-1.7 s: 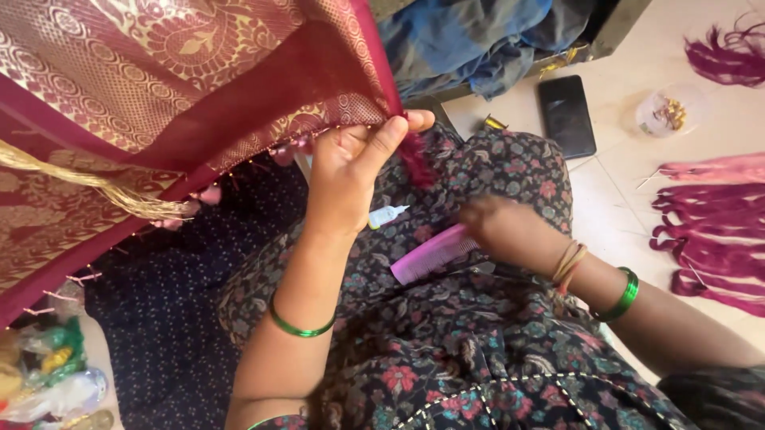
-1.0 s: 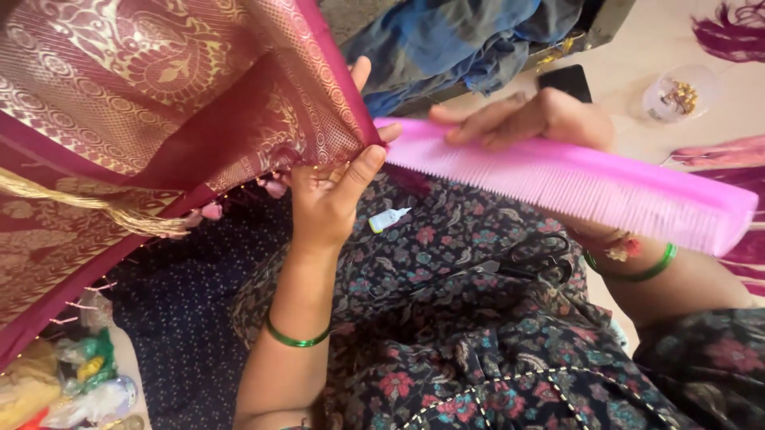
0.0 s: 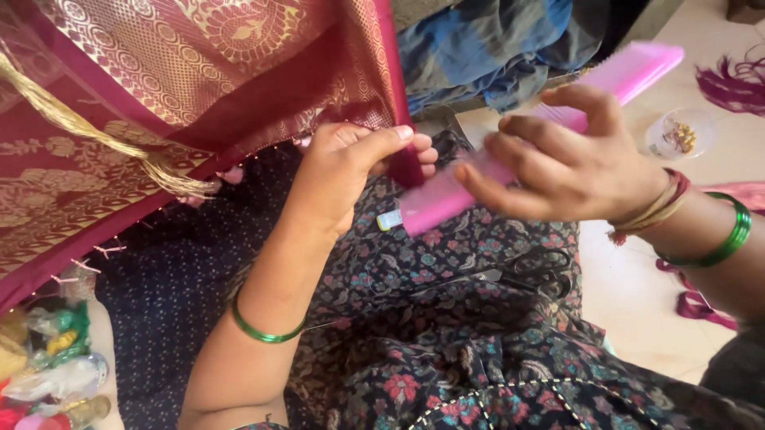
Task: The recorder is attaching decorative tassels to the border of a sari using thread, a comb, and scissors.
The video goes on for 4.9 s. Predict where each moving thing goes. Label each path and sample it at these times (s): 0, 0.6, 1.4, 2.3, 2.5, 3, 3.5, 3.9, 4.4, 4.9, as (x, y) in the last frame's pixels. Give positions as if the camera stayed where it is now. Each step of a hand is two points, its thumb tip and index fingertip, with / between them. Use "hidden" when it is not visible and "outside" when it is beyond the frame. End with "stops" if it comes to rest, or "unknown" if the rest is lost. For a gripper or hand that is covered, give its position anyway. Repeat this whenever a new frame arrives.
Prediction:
pink plastic comb: (544, 134) (487, 233) (438, 209) stops
maroon silk tassel: (405, 166) (431, 161) (439, 145) (456, 156) (467, 155) hidden hidden hidden (438, 139) (430, 141)
maroon and gold sari: (179, 96) (187, 89) (172, 88) (169, 129) (178, 130) (204, 113) (197, 107) (203, 108) (183, 102) (182, 102)
single strand of gold thread: hidden hidden hidden hidden hidden hidden hidden (301, 130) (445, 149) (463, 132)
left hand: (402, 134)/(420, 143) (425, 139)/(435, 140) (425, 127)/(441, 118) (445, 141)/(458, 130) (445, 131)/(461, 123) (448, 112)/(446, 109) (440, 111)/(443, 104) (438, 139)/(445, 125) (420, 124)/(433, 115) (405, 122)/(417, 113)
right hand: (495, 160)/(456, 170) (479, 255)/(448, 250) (439, 151)/(437, 151) (468, 154)/(453, 175) (484, 164)/(477, 179) (308, 67)/(295, 50) unknown

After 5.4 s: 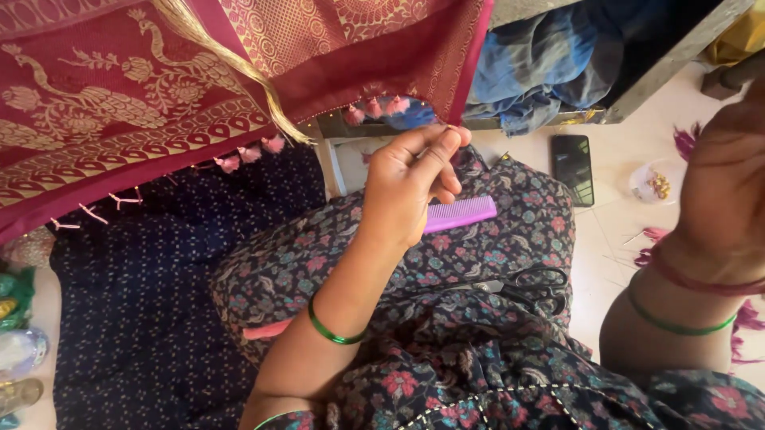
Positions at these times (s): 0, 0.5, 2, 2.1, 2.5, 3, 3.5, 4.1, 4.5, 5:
maroon silk tassel: (458, 160) (466, 164) (451, 160) (452, 161) (454, 162) (442, 155) (459, 156) (439, 182) (425, 150) (408, 158)
maroon and gold sari: (227, 74) (230, 77) (228, 81) (229, 82) (230, 82) (227, 83) (233, 76) (220, 74) (198, 75) (204, 77)
single strand of gold thread: (480, 167) (463, 188) (452, 190) (454, 188) (452, 195) (454, 204) (442, 204) (462, 162) (406, 121) (422, 103)
left hand: (450, 138)/(463, 137) (462, 143)/(474, 139) (444, 137)/(456, 135) (446, 139)/(459, 136) (446, 140)/(460, 137) (433, 133)/(446, 130) (453, 138)/(463, 137) (453, 155)/(453, 151) (422, 139)/(425, 122) (432, 143)/(430, 139)
right hand: outside (472, 207)/(494, 184) (465, 206)/(476, 191) (468, 207)/(486, 189) (462, 209)/(482, 187) (486, 220)/(502, 199) (456, 220)/(461, 174) (478, 125)/(477, 113) (416, 124)/(390, 112) (425, 110)/(404, 84)

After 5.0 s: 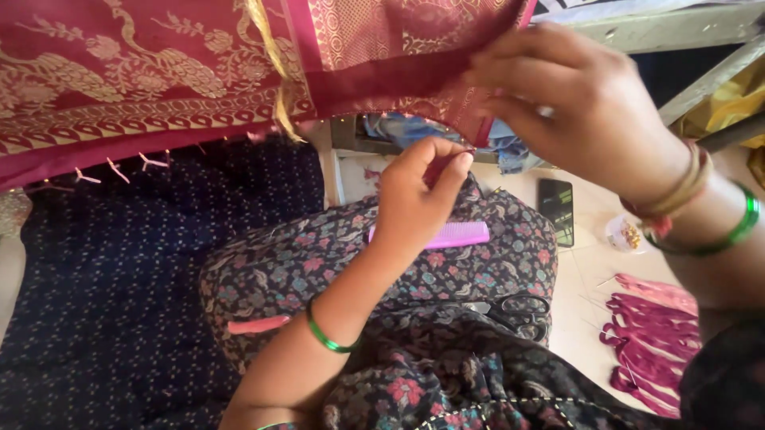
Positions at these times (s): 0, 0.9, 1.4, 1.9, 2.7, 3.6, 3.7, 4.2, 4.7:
maroon silk tassel: (440, 170) (422, 165) (438, 176) (452, 186) hidden (487, 164) (489, 173) (486, 176) (478, 177)
maroon and gold sari: (265, 64) (271, 63) (269, 63) (274, 60) (297, 44) (301, 39) (299, 41) (294, 44) (292, 45)
single strand of gold thread: (469, 119) hidden hidden (480, 152) hidden (506, 161) (502, 161) (487, 148) (492, 144)
left hand: (465, 159)/(462, 154) (449, 160)/(450, 151) (452, 152)/(453, 141) (464, 168)/(467, 152) (467, 151)/(474, 142) (500, 161)/(487, 153) (495, 157)/(481, 150) (481, 151)/(474, 151) (484, 142)/(489, 147)
right hand: (478, 125)/(468, 98) (491, 207)/(455, 192) (442, 122)/(447, 119) (503, 157)/(494, 143) (480, 126)/(466, 117) (511, 151)/(504, 148) (509, 151)/(501, 150) (502, 150)/(498, 151) (499, 150)/(499, 152)

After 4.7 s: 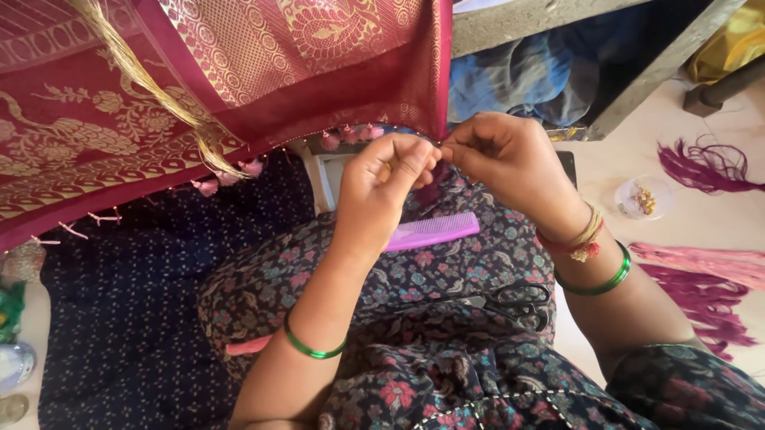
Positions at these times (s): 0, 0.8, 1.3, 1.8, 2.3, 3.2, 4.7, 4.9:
single strand of gold thread: (438, 148) (441, 164) (438, 155) (437, 157) (435, 160) hidden (435, 155) (434, 154)
left hand: (425, 149)/(433, 153) (445, 172)/(439, 168) (448, 173)/(444, 169) (429, 163)/(427, 164) (435, 175)/(432, 172) (428, 162)/(448, 138) (422, 161)/(415, 160) (420, 151)/(412, 156)
right hand: (447, 152)/(450, 154) (448, 155)/(456, 150) (465, 162)/(452, 154) (449, 172)/(427, 154) (450, 174)/(446, 158) (456, 172)/(455, 165) (458, 164)/(453, 151) (464, 162)/(449, 154)

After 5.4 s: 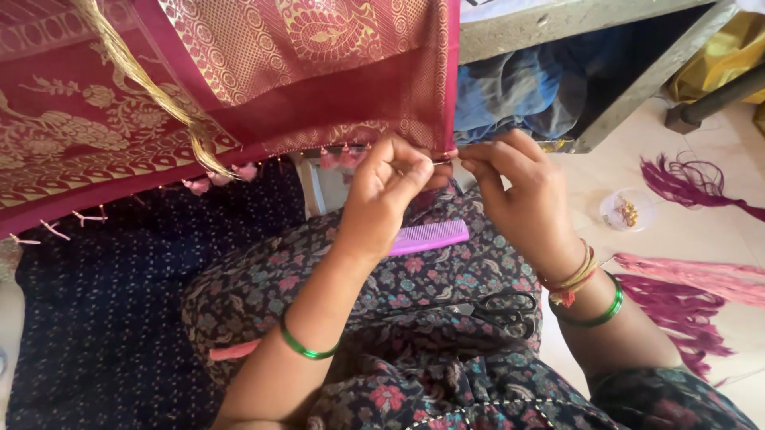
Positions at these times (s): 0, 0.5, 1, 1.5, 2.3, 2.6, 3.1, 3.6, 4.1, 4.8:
black-handled tailor scissors: (465, 311) (465, 311) (465, 311) (465, 311) (465, 311) (465, 311) (465, 311) (465, 311) (478, 317) (541, 240)
maroon silk tassel: (433, 185) (432, 180) (428, 192) (432, 180) (440, 187) (439, 191) (429, 187) (435, 169) (442, 146) (439, 132)
maroon and gold sari: (209, 84) (211, 82) (211, 83) (213, 83) (231, 81) (229, 82) (218, 87) (222, 82) (217, 76) (205, 66)
single strand of gold thread: (442, 161) (441, 161) (434, 155) (428, 149) (441, 168) (445, 160) (434, 170) (437, 155) (442, 140) (432, 133)
left hand: (426, 164)/(423, 164) (442, 171)/(442, 165) (418, 162)/(418, 164) (427, 164)/(421, 160) (436, 173)/(436, 171) (428, 168)/(421, 169) (413, 156)/(406, 164) (435, 173)/(432, 173) (440, 156)/(436, 154) (422, 143)/(417, 146)
right hand: (473, 163)/(462, 154) (456, 163)/(450, 153) (436, 164)/(427, 149) (447, 157)/(439, 146) (447, 186)/(451, 157) (462, 164)/(466, 161) (459, 168)/(464, 172) (451, 226)/(448, 221) (532, 353)/(519, 321) (564, 308)/(574, 302)

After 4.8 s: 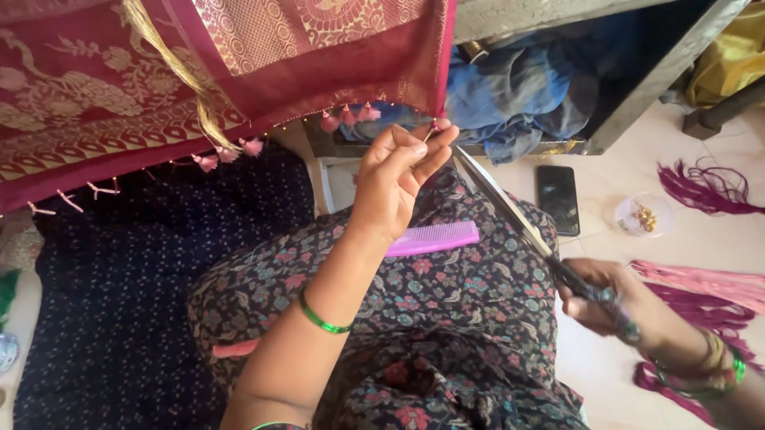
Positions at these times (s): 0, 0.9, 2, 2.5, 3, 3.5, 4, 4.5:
black-handled tailor scissors: (538, 242) (515, 215) (542, 196) (554, 192) (546, 193) (587, 187) (599, 170) (533, 161)
maroon silk tassel: (435, 134) (435, 140) (436, 194) (430, 183) (432, 193) (430, 135) (428, 141) (421, 126)
maroon and gold sari: (213, 69) (215, 77) (216, 82) (214, 83) (216, 81) (220, 70) (215, 73) (204, 84)
left hand: (419, 145)/(414, 147) (413, 145)/(408, 147) (432, 157)/(443, 145) (422, 155)/(442, 139) (416, 156)/(438, 144) (423, 108)/(435, 93) (444, 112)/(449, 113) (423, 126)/(434, 125)
right hand: (561, 311)/(572, 306) (537, 280)/(554, 275) (545, 242)/(585, 234) (551, 239)/(591, 230) (555, 241)/(582, 227) (600, 248)/(621, 230) (614, 248)/(652, 217) (564, 233)/(598, 194)

